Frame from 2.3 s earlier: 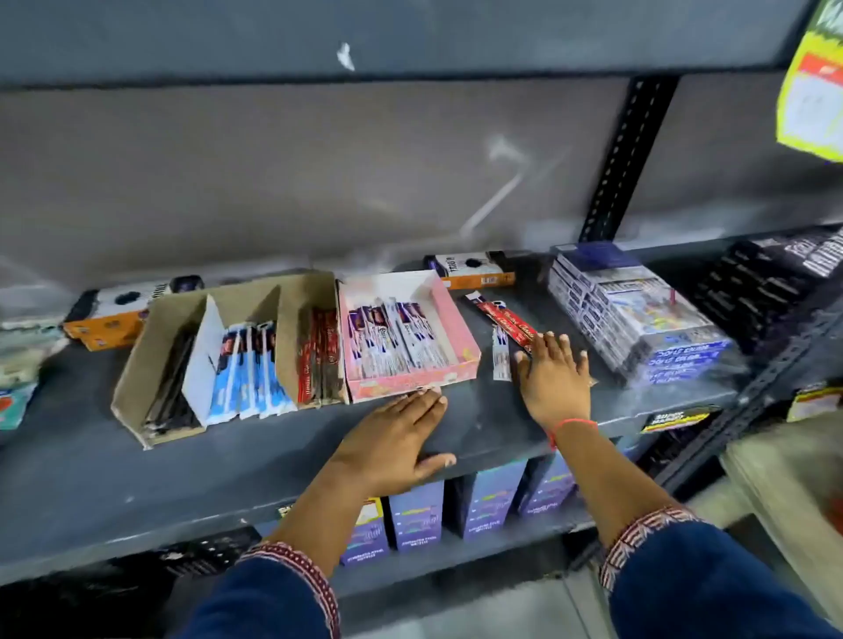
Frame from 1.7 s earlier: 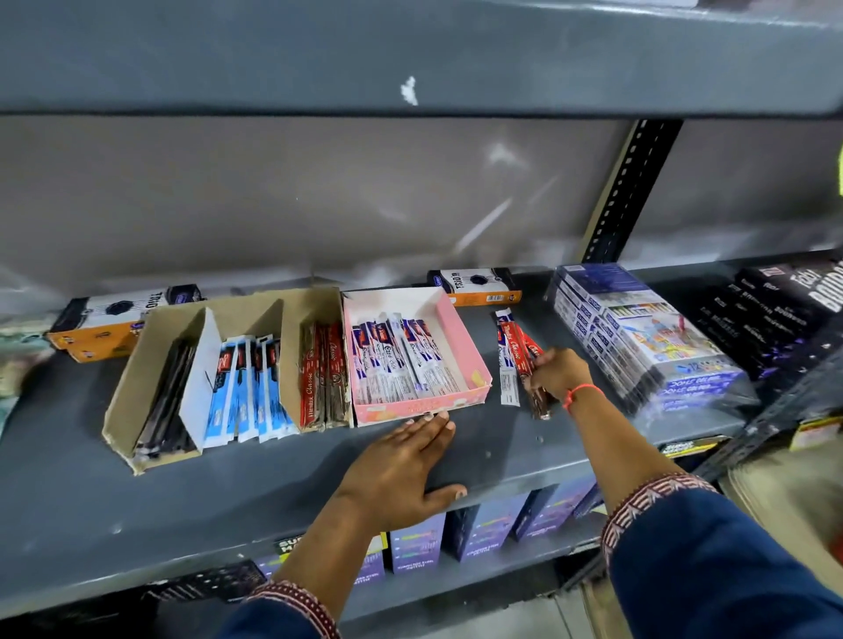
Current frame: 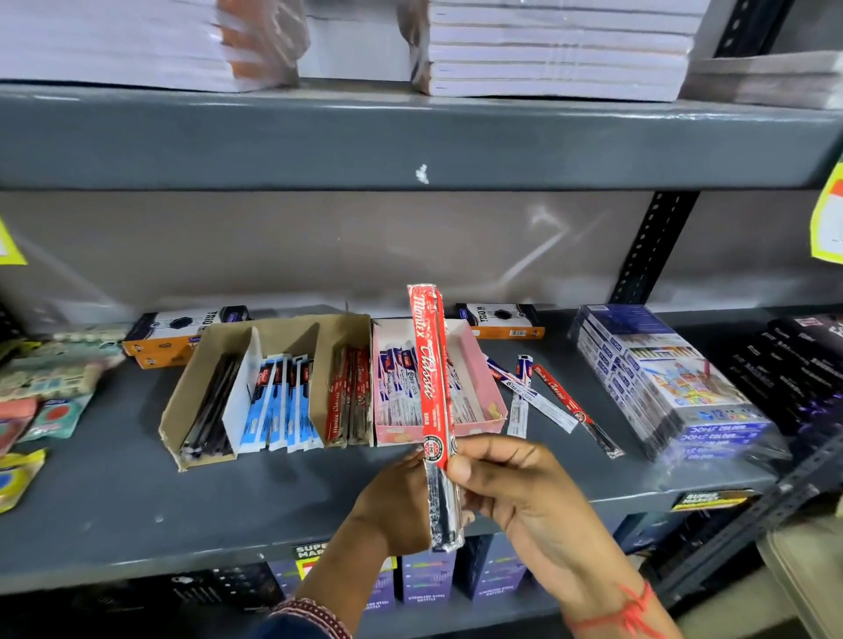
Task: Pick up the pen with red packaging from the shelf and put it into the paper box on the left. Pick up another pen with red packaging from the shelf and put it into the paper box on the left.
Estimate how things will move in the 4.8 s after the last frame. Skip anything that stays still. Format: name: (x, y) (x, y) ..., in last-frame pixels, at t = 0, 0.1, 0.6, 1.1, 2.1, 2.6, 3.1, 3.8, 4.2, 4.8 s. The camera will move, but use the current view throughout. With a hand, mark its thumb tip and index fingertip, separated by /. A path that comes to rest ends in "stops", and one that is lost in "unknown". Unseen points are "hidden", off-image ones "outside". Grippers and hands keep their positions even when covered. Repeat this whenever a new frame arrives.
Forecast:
pen in red packaging: (435, 416) (423, 419) (351, 393) (326, 366) hidden hidden hidden hidden hidden hidden
pen in red packaging: (577, 410) (577, 410) (577, 410) (577, 410) (577, 410) (577, 410) (577, 410) (571, 397) (521, 385) (440, 420)
left hand: (447, 494)/(459, 463) (443, 497)/(441, 458) (352, 511)/(334, 451) (313, 496)/(294, 445) (362, 499)/(342, 450) (459, 492)/(442, 439) (465, 492)/(453, 437) (465, 492)/(453, 439) (459, 490)/(448, 441) (417, 484)/(414, 445)
right hand: (447, 483)/(426, 470) (432, 477)/(416, 468) (355, 421)/(364, 411) (342, 367)/(334, 372) (478, 356)/(474, 357) (569, 412)/(559, 410) (541, 399)/(545, 400) (552, 398)/(556, 399) (507, 382)/(499, 370) (426, 419)/(431, 409)

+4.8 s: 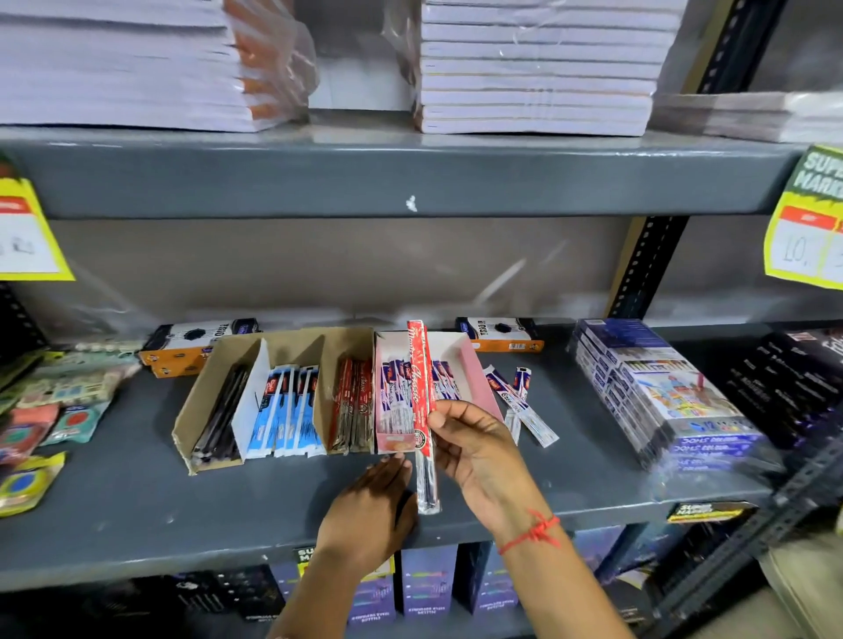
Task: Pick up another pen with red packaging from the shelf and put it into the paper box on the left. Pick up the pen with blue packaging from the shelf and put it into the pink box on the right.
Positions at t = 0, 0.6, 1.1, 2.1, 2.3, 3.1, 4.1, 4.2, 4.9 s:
pen in red packaging: (423, 416) (368, 409) (317, 367) hidden hidden hidden hidden hidden hidden
pen in blue and white packaging: (520, 407) (520, 407) (520, 407) (520, 407) (520, 407) (515, 403) (504, 384) (504, 383) (444, 390)
left hand: (416, 491)/(413, 453) (354, 492)/(348, 457) (305, 486)/(295, 453) (303, 492)/(296, 457) (306, 489)/(296, 454) (481, 518)/(464, 451) (485, 527)/(466, 450) (484, 525)/(465, 450) (480, 522)/(462, 451)
right hand: (422, 426)/(427, 415) (392, 413)/(394, 400) (365, 364)/(356, 365) (342, 358)/(338, 355) (387, 348)/(383, 346) (537, 414)/(545, 406) (496, 433)/(500, 427) (496, 432)/(500, 431) (474, 391)/(466, 387)

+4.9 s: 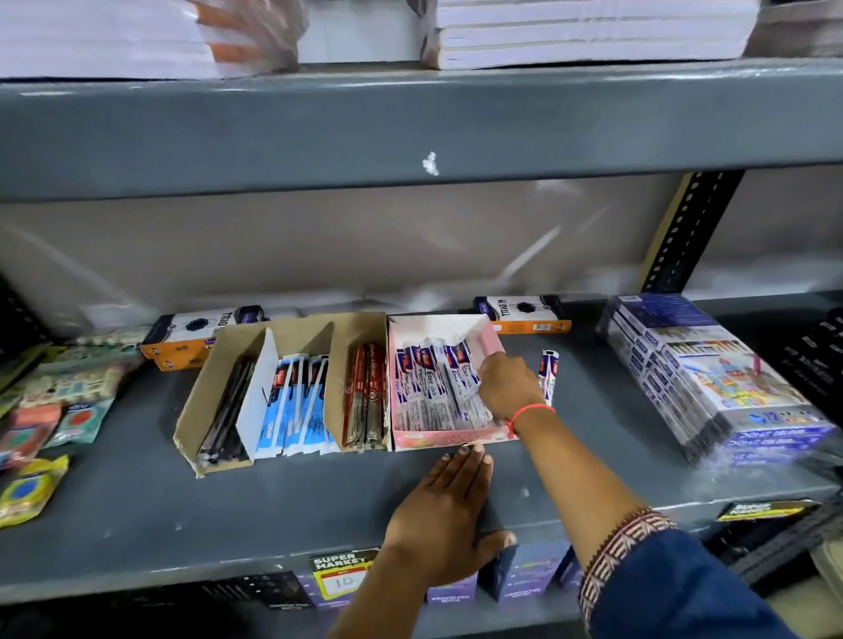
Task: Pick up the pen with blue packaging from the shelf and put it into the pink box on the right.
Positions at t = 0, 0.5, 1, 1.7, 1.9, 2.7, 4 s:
pen in blue and white packaging: (547, 382) (546, 384) (559, 393) (538, 337) (520, 336) (467, 379) hidden
right hand: (499, 380)/(489, 375) (556, 392)/(561, 382) (563, 414)/(564, 415) (529, 382)/(535, 373) (517, 379)/(521, 374) (493, 379)/(485, 372) (476, 393)/(477, 385)

